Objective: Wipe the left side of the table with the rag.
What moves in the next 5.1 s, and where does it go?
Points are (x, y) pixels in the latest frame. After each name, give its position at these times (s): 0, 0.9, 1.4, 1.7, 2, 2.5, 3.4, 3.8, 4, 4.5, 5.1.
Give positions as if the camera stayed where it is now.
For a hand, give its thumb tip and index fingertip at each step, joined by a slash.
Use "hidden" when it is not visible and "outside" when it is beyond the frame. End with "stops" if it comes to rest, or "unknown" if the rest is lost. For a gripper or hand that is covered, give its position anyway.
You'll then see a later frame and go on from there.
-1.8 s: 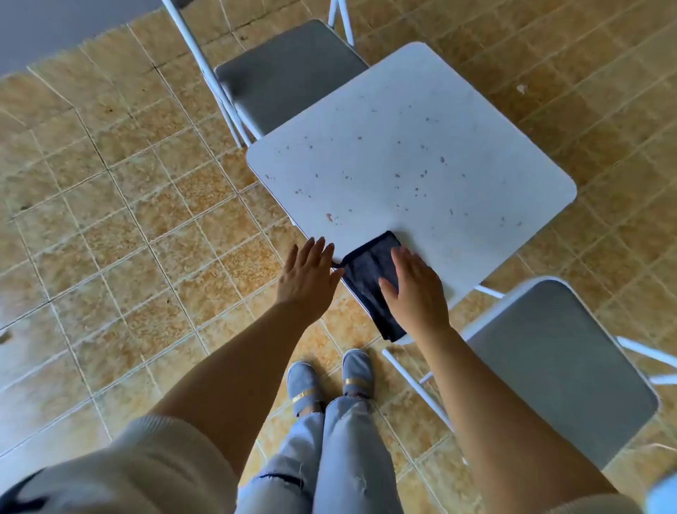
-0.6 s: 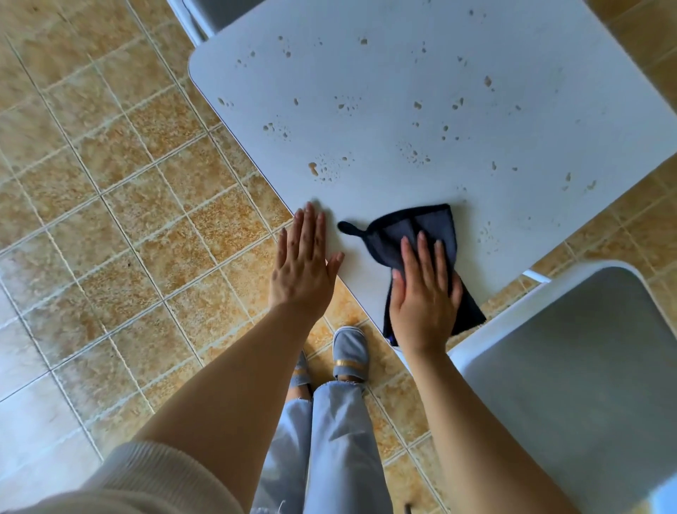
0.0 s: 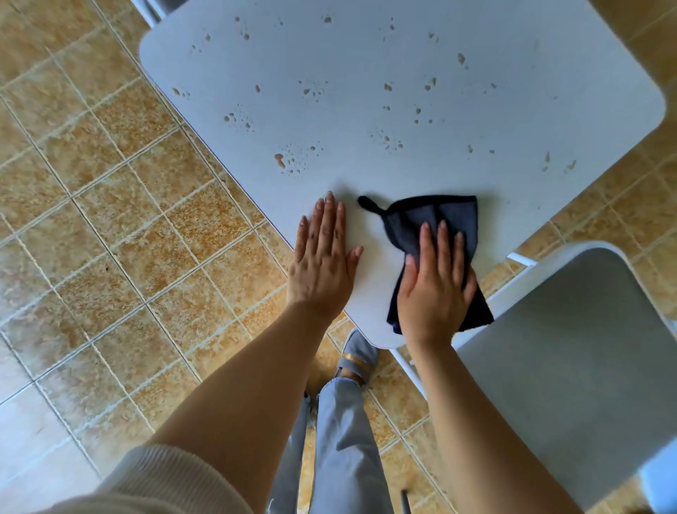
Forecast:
dark grey rag with hanging loop: (438, 261) (503, 173) (505, 175) (421, 167) (464, 179) (407, 194) (372, 154) (343, 189) (365, 161) (355, 180) (309, 131)
left hand: (353, 242)/(332, 204) (368, 215)/(349, 179) (367, 216)/(350, 178) (367, 217)/(345, 182) (346, 233)/(326, 198) (338, 233)/(312, 200) (293, 233)/(262, 202) (262, 203)/(230, 174) (246, 189)/(217, 157) (236, 173)/(208, 143) (243, 186)/(217, 155)
right hand: (416, 253)/(431, 227) (470, 166)/(491, 142) (482, 167)/(500, 142) (399, 171)/(408, 141) (441, 175)/(454, 148) (389, 194)/(394, 163) (346, 156)/(354, 124) (320, 193)/(325, 161) (342, 158)/(358, 129) (336, 173)/(351, 143) (292, 133)/(296, 100)

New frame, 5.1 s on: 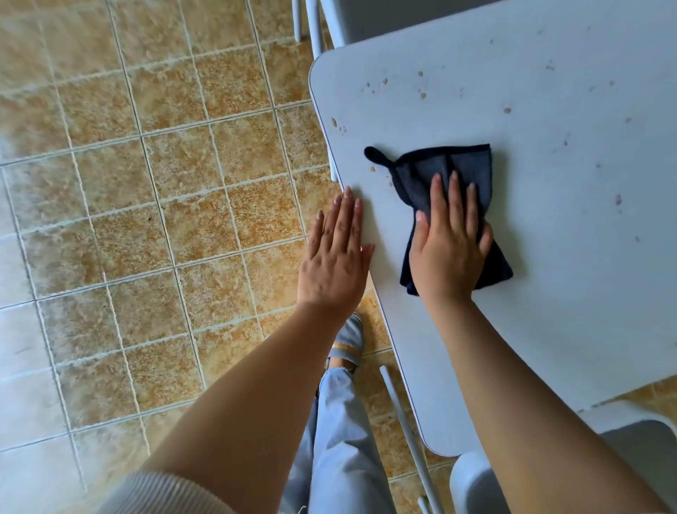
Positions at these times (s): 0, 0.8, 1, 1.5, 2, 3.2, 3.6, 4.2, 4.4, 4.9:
dark grey rag with hanging loop: (450, 216) (472, 172) (422, 163) (465, 119) (463, 124) (509, 211) (475, 170) (516, 129) (477, 147) (556, 95)
left hand: (366, 245)/(351, 204) (377, 278)/(367, 233) (376, 271)/(366, 228) (370, 206)/(353, 165) (373, 207)/(354, 166) (375, 170)/(361, 129) (400, 159)/(385, 122) stops
right hand: (431, 210)/(448, 180) (439, 168)/(454, 134) (398, 170)/(407, 135) (436, 114)/(454, 78) (430, 120)/(441, 85) (485, 200)/(500, 170) (450, 167)/(466, 140) (487, 120)/(507, 95) (454, 147)/(471, 118) (532, 83)/(561, 56)

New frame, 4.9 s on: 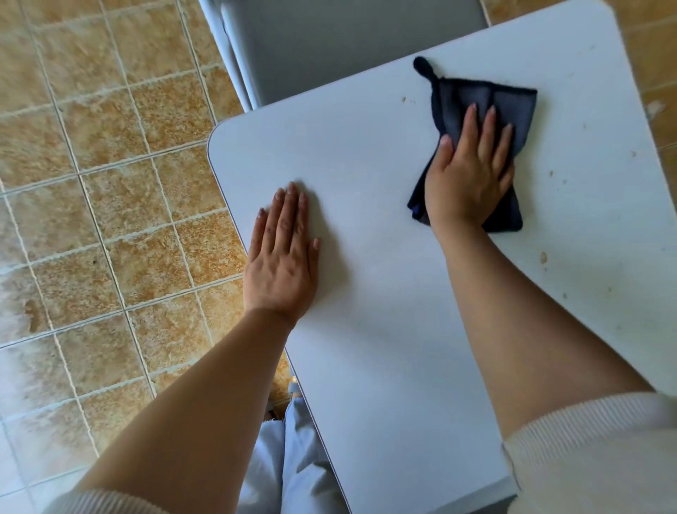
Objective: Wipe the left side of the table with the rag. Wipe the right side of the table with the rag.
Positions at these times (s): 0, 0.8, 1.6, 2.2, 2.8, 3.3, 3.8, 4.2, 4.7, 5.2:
dark grey rag with hanging loop: (475, 153) (443, 127) (417, 239) (450, 353) (427, 442) (484, 377) (594, 382) (527, 366) (625, 325) (616, 401)
left hand: (309, 234)/(292, 192) (307, 234)/(291, 193) (309, 240)/(289, 197) (312, 290)/(296, 242) (394, 339)/(386, 290) (436, 321)/(430, 273) (473, 290)/(472, 245) (472, 284)/(467, 241) (481, 273)/(474, 232) (481, 265)/(477, 226)
right hand: (449, 142)/(477, 112) (414, 118)/(435, 86) (393, 228)/(412, 201) (432, 337)/(460, 318) (405, 426)/(429, 402) (460, 366)/(489, 347) (582, 361)/(613, 352) (505, 354)/(532, 331) (605, 301)/(633, 290) (601, 384)/(628, 369)

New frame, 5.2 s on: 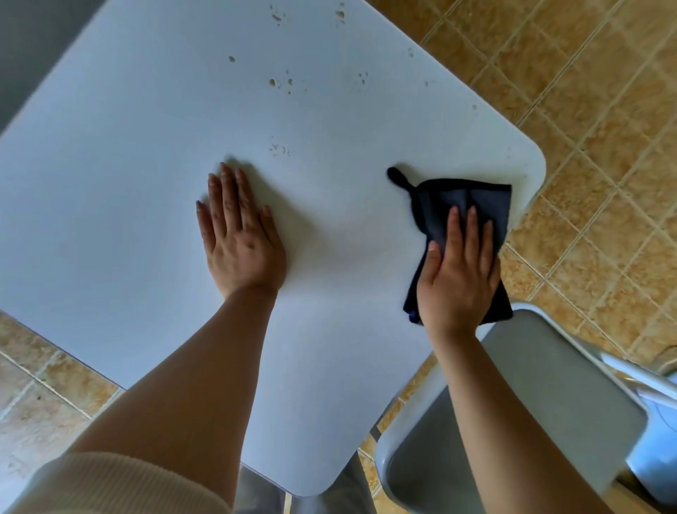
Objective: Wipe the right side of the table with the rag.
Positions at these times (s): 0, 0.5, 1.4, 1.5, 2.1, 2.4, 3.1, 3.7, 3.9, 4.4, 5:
dark grey rag with hanging loop: (461, 249) (449, 154) (416, 148) (413, 173) (402, 94) (372, 132) (306, 221) (281, 196) (330, 225) (334, 69) (377, 63)
left hand: (255, 207)/(227, 174) (256, 209)/(227, 174) (255, 209)/(226, 174) (254, 209)/(226, 173) (254, 209)/(226, 173) (254, 208)/(225, 173) (173, 218)/(144, 183) (175, 213)/(146, 181) (181, 174)/(149, 136) (177, 125)/(145, 89) (176, 124)/(146, 89)
right hand: (440, 243)/(459, 214) (414, 152)/(432, 123) (389, 147)/(401, 115) (395, 177)/(405, 144) (369, 90)/(384, 54) (343, 134)/(353, 98) (287, 222)/(295, 185) (256, 200)/(266, 165) (311, 215)/(322, 182) (300, 59)/(319, 28) (351, 54)/(369, 22)

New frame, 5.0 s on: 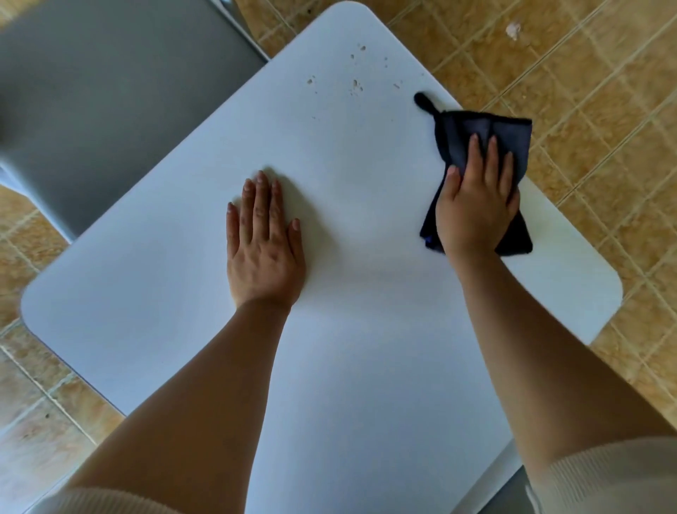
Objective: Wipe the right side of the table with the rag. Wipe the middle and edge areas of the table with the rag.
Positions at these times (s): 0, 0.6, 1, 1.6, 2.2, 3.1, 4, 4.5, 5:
dark grey rag with hanging loop: (479, 180) (376, 151) (410, 227) (463, 257) (402, 88) (337, 86) (311, 281) (351, 181) (397, 294)
left hand: (287, 219)/(263, 181) (285, 221)/(262, 183) (284, 221)/(263, 182) (264, 202)/(242, 162) (267, 200)/(244, 161) (263, 200)/(240, 164) (200, 282)/(172, 247) stops
right hand: (456, 169)/(476, 142) (347, 154)/(355, 121) (387, 220)/(403, 190) (439, 245)/(459, 220) (372, 77)/(388, 42) (306, 95)/(309, 59) (283, 286)/(284, 248) (310, 178)/(325, 144) (369, 289)/(382, 256)

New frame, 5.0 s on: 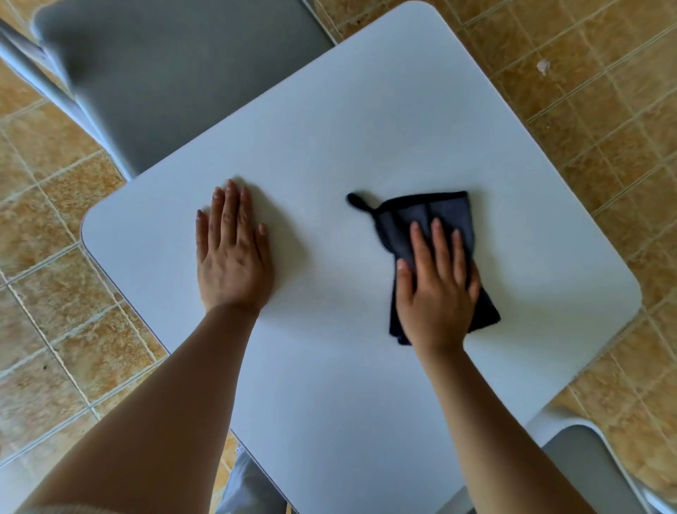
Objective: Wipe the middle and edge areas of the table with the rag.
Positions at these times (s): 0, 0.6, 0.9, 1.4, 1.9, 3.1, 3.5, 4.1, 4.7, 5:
dark grey rag with hanging loop: (435, 265) (337, 283) (365, 341) (298, 256) (334, 190) (362, 357) (339, 456) (374, 421) (460, 373) (489, 427)
left hand: (253, 224)/(233, 188) (235, 284)/(210, 247) (232, 303)/(206, 265) (227, 303)/(203, 267) (227, 304)/(205, 268) (244, 392)/(219, 347) (266, 383)/(243, 339) (280, 376)/(255, 339) (375, 348)/(358, 305) (383, 338)/(368, 297)
right hand: (409, 258)/(424, 228) (306, 276)/(324, 245) (341, 330)/(356, 298) (269, 261)/(276, 224) (297, 189)/(311, 153) (327, 348)/(346, 316) (316, 458)/(328, 422) (348, 420)/(370, 390) (434, 362)/(459, 340) (468, 414)/(489, 386)

